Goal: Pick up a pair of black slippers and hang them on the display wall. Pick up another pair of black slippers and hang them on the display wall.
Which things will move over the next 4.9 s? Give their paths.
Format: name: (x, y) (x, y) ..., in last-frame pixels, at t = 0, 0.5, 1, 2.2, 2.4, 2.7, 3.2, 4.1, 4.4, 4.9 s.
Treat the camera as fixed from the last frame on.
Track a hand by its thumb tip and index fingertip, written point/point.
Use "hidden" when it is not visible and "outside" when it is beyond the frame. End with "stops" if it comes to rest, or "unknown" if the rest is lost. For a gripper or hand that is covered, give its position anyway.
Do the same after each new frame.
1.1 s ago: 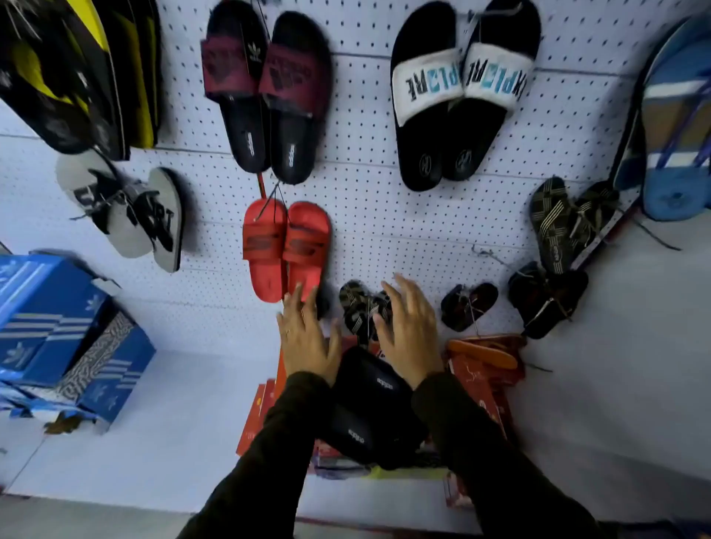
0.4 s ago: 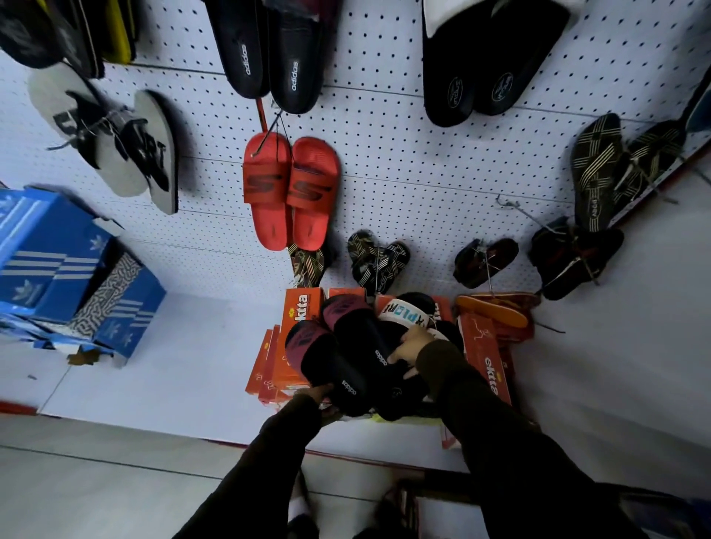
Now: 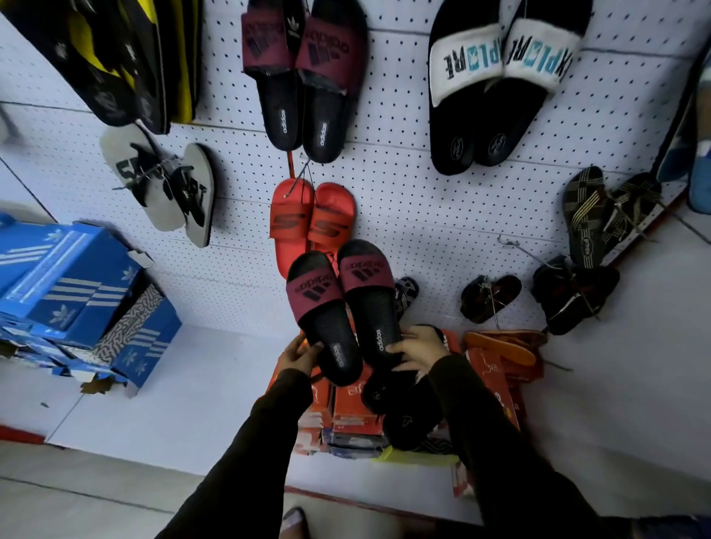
black slippers with maroon Adidas straps: (345, 308) (308, 150) (265, 19) (287, 84) stops
black slippers with white Explore straps: (409, 389) (409, 389) (409, 389) (411, 369) (421, 373) (423, 376) (442, 322) (576, 37) (531, 93) (542, 61)
left hand: (323, 346)/(311, 334) (270, 203)/(251, 184) (217, 79)/(199, 55) (363, 324)/(362, 321) (384, 368)/(373, 360) (385, 384)/(377, 382) (399, 351)/(392, 343) (463, 133)/(452, 122) (453, 157)/(440, 152) (505, 102)/(502, 50)
right hand: (387, 354)/(388, 335) (360, 223)/(375, 201) (322, 114)/(340, 95) (432, 348)/(440, 350) (433, 399)/(437, 406) (428, 425)/(432, 423) (456, 375)/(469, 352) (579, 148)/(602, 114) (546, 169)/(564, 142) (541, 108)/(564, 61)

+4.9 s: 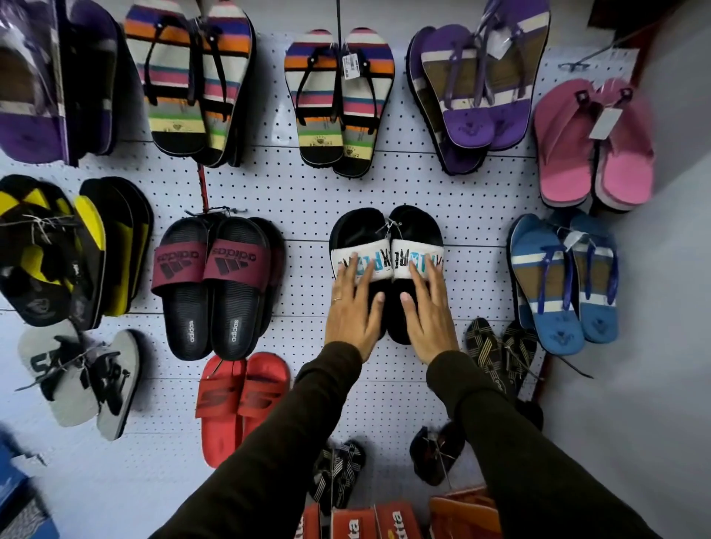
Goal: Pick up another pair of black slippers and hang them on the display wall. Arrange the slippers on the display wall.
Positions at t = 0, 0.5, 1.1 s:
black slippers with white Explore straps: (388, 272) (381, 273) (366, 275)
left hand: (377, 292)/(368, 260) (371, 291)/(365, 258) (179, 290)/(176, 260)
right hand: (406, 293)/(413, 262) (400, 285)/(406, 260) (219, 290)/(226, 257)

